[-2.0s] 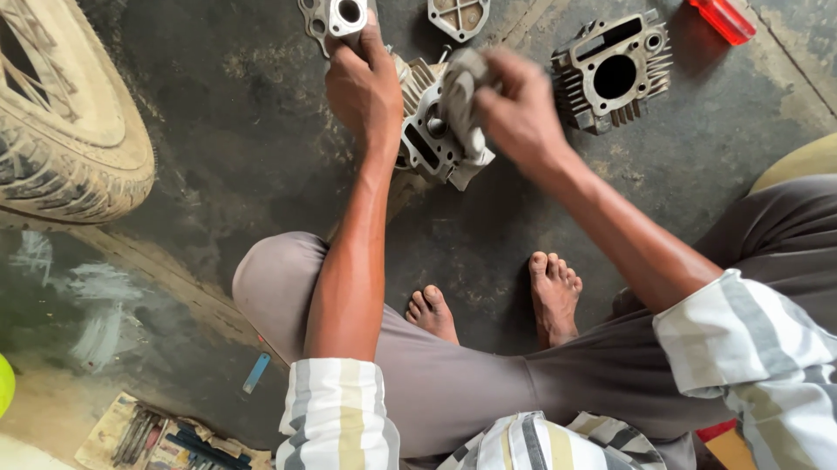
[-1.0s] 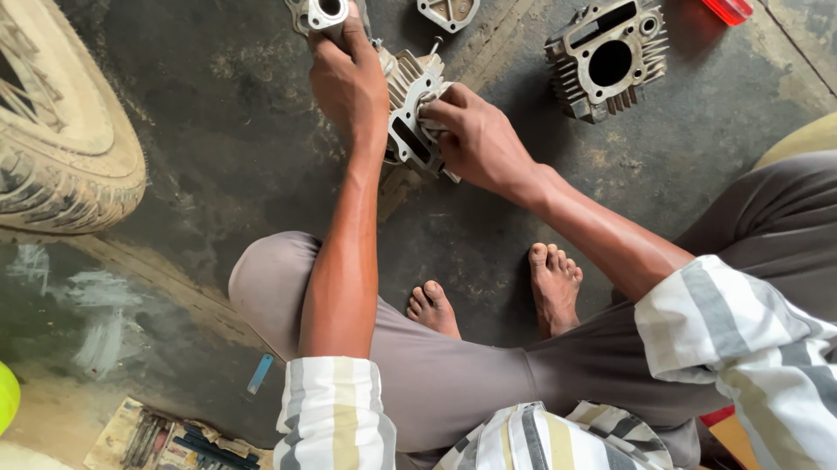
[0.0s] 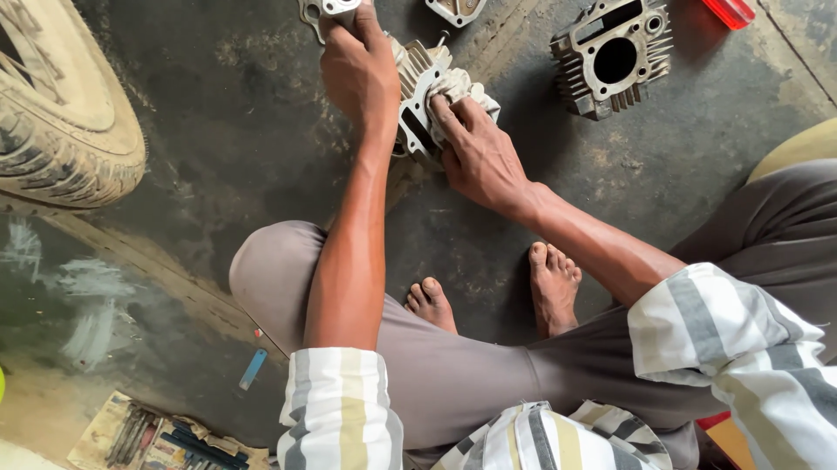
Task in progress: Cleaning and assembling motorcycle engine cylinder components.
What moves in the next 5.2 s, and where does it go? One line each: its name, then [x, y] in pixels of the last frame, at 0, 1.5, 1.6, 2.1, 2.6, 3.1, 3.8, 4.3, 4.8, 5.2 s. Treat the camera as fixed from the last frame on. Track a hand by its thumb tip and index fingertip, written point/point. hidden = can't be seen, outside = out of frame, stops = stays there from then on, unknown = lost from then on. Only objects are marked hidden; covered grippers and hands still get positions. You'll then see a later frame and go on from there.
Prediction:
off-white cleaning rag: [458, 94] [451, 93] [450, 87] [442, 89] [452, 105] [449, 112] [442, 105] [443, 111] [465, 99] [458, 99]
left hand: [361, 3]/[345, 15] [357, 2]/[354, 21] [357, 4]/[356, 26] [354, 2]/[353, 26] [361, 6]/[354, 24] [369, 8]/[366, 37] [383, 8]/[368, 42] [385, 12]/[370, 44] [387, 9]/[374, 42] [388, 16]/[374, 41]
right hand: [451, 148]/[432, 99] [456, 132]/[438, 96] [455, 132]/[434, 90] [444, 122]/[434, 100] [450, 86]/[435, 90] [457, 116]/[442, 96] [446, 104]/[436, 85] [450, 114]/[435, 107] [470, 81]/[450, 88] [474, 92]/[458, 93]

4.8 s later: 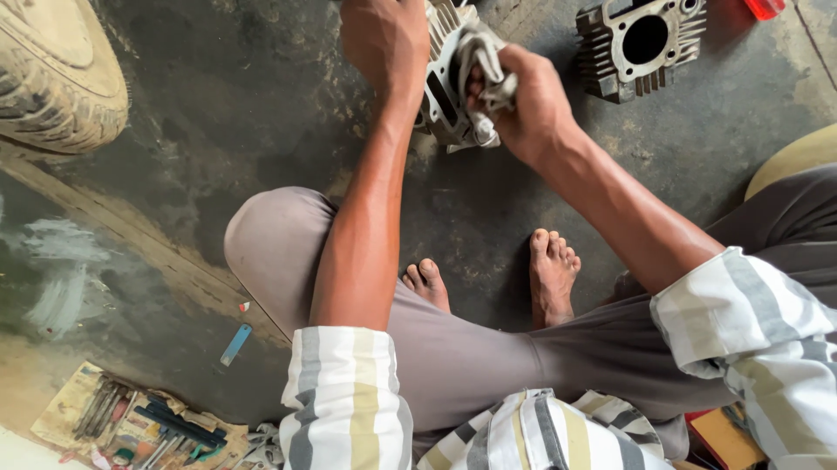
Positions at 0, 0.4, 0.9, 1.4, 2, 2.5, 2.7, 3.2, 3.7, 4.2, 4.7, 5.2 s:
off-white cleaning rag: [487, 76] [478, 75] [472, 78] [470, 71] [470, 84] [464, 84] [463, 81] [476, 69] [459, 59] [501, 94] [462, 66] [459, 60]
left hand: outside/[390, 7] outside/[389, 6] outside/[394, 3] outside/[395, 9] outside/[398, 8] outside/[391, 9] outside/[390, 0] outside outside outside outside/[399, 4] outside
right hand: [494, 56]/[472, 61] [496, 69]/[478, 69] [490, 99]/[473, 87] [490, 102]/[466, 77] [483, 99]/[480, 89] [458, 103]/[459, 80] [459, 103]/[459, 81] [473, 83]/[477, 61] [459, 80]/[459, 46] [476, 118]/[480, 103] [459, 86]/[452, 74] [447, 102]/[460, 58]

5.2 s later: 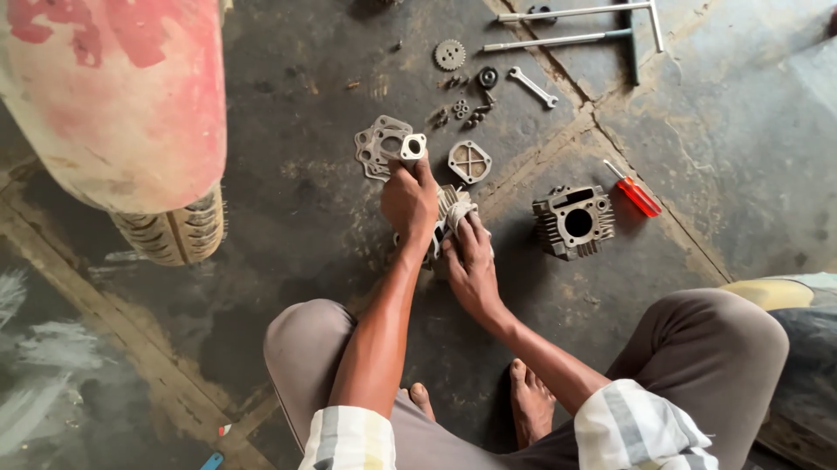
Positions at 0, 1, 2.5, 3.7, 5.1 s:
off-white cleaning rag: [460, 217] [468, 214] [466, 242] [461, 221] [457, 221]
right hand: [450, 243]/[461, 216] [452, 233]/[460, 205] [436, 276]/[452, 240] [441, 249]/[468, 206] [435, 262]/[463, 195]

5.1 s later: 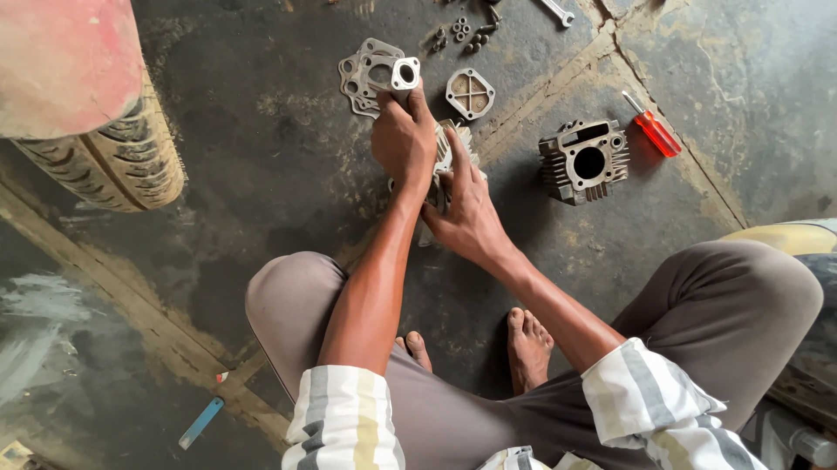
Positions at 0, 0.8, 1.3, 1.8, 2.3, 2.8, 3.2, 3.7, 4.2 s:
off-white cleaning rag: [451, 159] [450, 186] [453, 183] [458, 193] [471, 200] [460, 186] [467, 169] [460, 200] [473, 178]
right hand: [427, 206]/[459, 129] [418, 240]/[456, 171] [451, 217]/[446, 164] [454, 228]/[436, 186] [459, 233]/[448, 203] [477, 180]/[482, 150] [466, 196]/[453, 165] [463, 196]/[471, 190] [483, 174]/[484, 164]

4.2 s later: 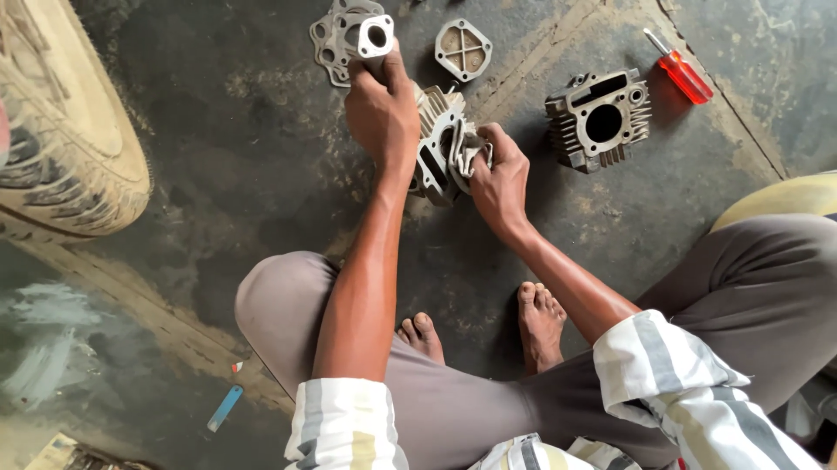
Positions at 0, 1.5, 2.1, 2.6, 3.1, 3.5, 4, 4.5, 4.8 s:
off-white cleaning rag: [469, 153] [487, 138] [486, 141] [482, 140] [478, 147] [464, 137] [483, 137] [475, 130] [494, 113]
right hand: [480, 148]/[481, 136] [460, 182]/[447, 138] [462, 172]/[450, 141] [486, 157]/[470, 140] [457, 169]/[448, 138] [474, 148]/[465, 137] [462, 167]/[451, 137] [469, 160]/[455, 141] [491, 137]/[488, 114]

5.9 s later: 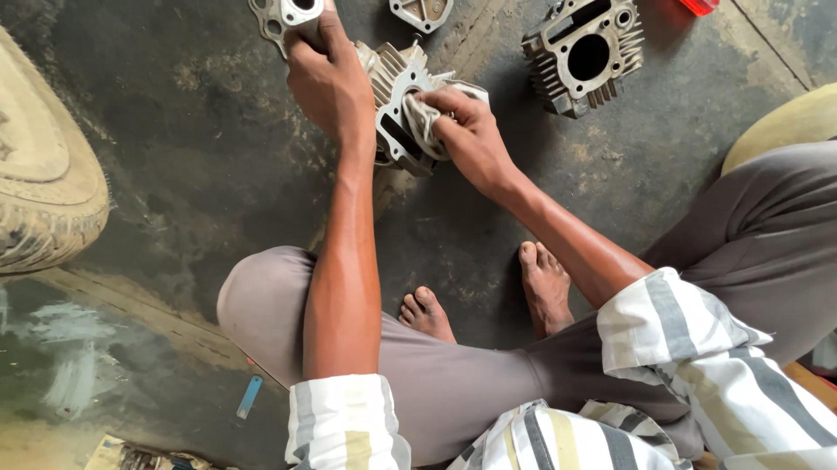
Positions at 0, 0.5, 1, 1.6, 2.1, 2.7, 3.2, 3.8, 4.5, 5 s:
off-white cleaning rag: [434, 115] [449, 92] [433, 112] [441, 99] [445, 92] [451, 102] [441, 100] [436, 105] [437, 95] [446, 104]
left hand: [325, 8]/[321, 24] [327, 8]/[322, 24] [327, 6]/[321, 21] [330, 8]/[331, 34] [330, 5]/[327, 28] [330, 4]/[332, 33] [327, 5]/[331, 35] [341, 18]/[336, 38] [335, 10]/[337, 37] [341, 0]/[333, 24]
right hand: [439, 121]/[417, 100] [430, 131]/[415, 106] [441, 109]/[420, 91] [444, 131]/[420, 89] [434, 126]/[420, 101] [466, 83]/[446, 80] [422, 135]/[420, 103] [416, 132]/[420, 103] [424, 122]/[421, 98] [424, 117]/[435, 110]

